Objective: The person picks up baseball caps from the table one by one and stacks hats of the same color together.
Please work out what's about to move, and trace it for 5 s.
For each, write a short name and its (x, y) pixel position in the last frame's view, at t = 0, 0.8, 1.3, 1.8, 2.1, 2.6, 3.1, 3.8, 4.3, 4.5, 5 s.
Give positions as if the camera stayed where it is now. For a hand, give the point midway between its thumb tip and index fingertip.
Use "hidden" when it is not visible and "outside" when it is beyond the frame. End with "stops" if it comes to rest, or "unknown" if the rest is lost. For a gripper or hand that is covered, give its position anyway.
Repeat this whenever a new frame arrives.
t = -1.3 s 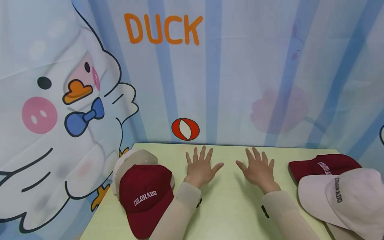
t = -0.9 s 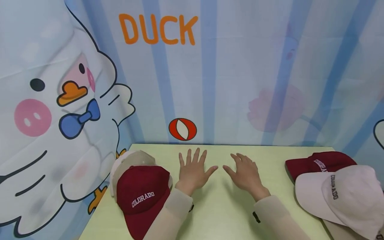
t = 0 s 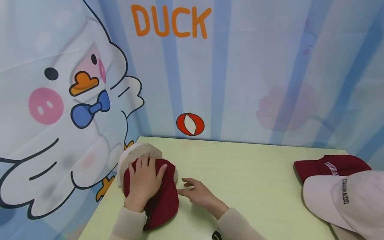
dark red baseball cap: (156, 197) (157, 191) (162, 187) (182, 181) (194, 183) (210, 181) (218, 177) (215, 171) (207, 169) (204, 165) (200, 162)
left hand: (162, 157) (138, 162) (152, 155) (176, 150) (195, 150) (208, 146) (208, 147) (203, 144) (197, 141) (193, 139) (188, 137)
right hand: (180, 180) (174, 188) (179, 187) (204, 157) (207, 152) (220, 152) (228, 148) (224, 146) (217, 146) (216, 148) (211, 154)

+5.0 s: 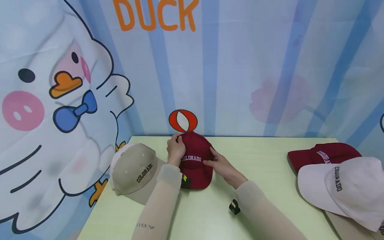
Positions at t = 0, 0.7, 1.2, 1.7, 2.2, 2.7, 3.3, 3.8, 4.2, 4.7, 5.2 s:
white baseball cap: (343, 186) (343, 186) (343, 186) (343, 186) (343, 186) (343, 186) (340, 181) (318, 171) (296, 164) (282, 170) (264, 179)
left hand: (182, 134) (180, 134) (199, 129) (243, 149) (280, 173) (288, 179) (293, 182) (282, 181) (264, 179) (246, 163) (247, 144)
right hand: (206, 151) (206, 151) (225, 153) (262, 162) (309, 169) (366, 167) (357, 168) (325, 147) (299, 140) (281, 140) (259, 147)

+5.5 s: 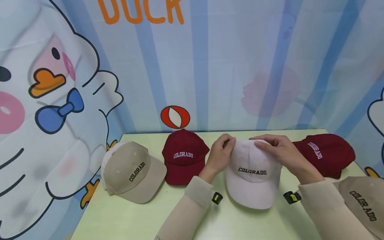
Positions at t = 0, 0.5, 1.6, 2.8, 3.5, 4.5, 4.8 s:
white baseball cap: (253, 173) (245, 171) (238, 160) (235, 155) (239, 151) stops
left hand: (232, 140) (225, 136) (218, 131) (215, 128) (204, 143) (127, 151) (121, 156)
right hand: (247, 140) (246, 137) (241, 134) (237, 147) (217, 160) (169, 183) (162, 186)

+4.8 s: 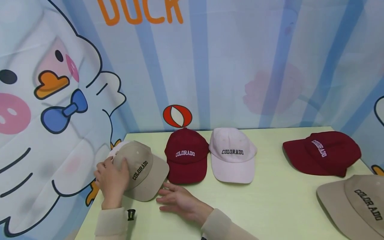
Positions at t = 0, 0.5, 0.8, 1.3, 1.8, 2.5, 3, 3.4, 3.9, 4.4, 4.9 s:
beige baseball cap: (139, 171) (139, 171) (140, 170) (147, 165) (179, 170) (214, 190) (221, 200) (221, 204) (219, 203) stops
left hand: (123, 155) (122, 153) (124, 147) (133, 141) (167, 143) (205, 154) (211, 162) (211, 167) (211, 166) (207, 163) (186, 152)
right hand: (164, 185) (165, 185) (167, 183) (177, 180) (201, 157) (218, 152) (225, 162) (225, 168) (226, 167) (226, 164) (208, 159)

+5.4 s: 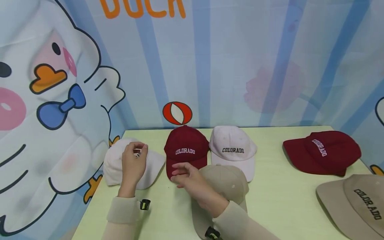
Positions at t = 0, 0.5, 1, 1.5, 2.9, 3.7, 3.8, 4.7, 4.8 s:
white baseball cap: (128, 163) (128, 163) (134, 164) (135, 164) (170, 147) (208, 140) (211, 138) (231, 146) (232, 147)
left hand: (149, 143) (121, 145) (115, 152) (119, 145) (167, 126) (212, 119) (215, 117) (225, 125) (225, 126)
right hand: (173, 168) (162, 175) (159, 177) (158, 178) (187, 148) (225, 119) (229, 121) (246, 136) (246, 137)

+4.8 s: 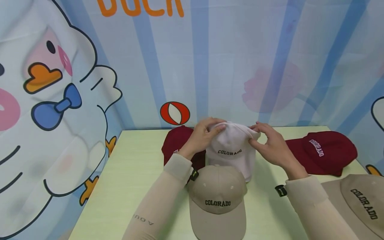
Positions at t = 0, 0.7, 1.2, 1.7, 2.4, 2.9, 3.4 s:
left hand: (223, 126) (223, 130) (217, 133) (216, 135) (217, 135) (229, 137) (263, 156)

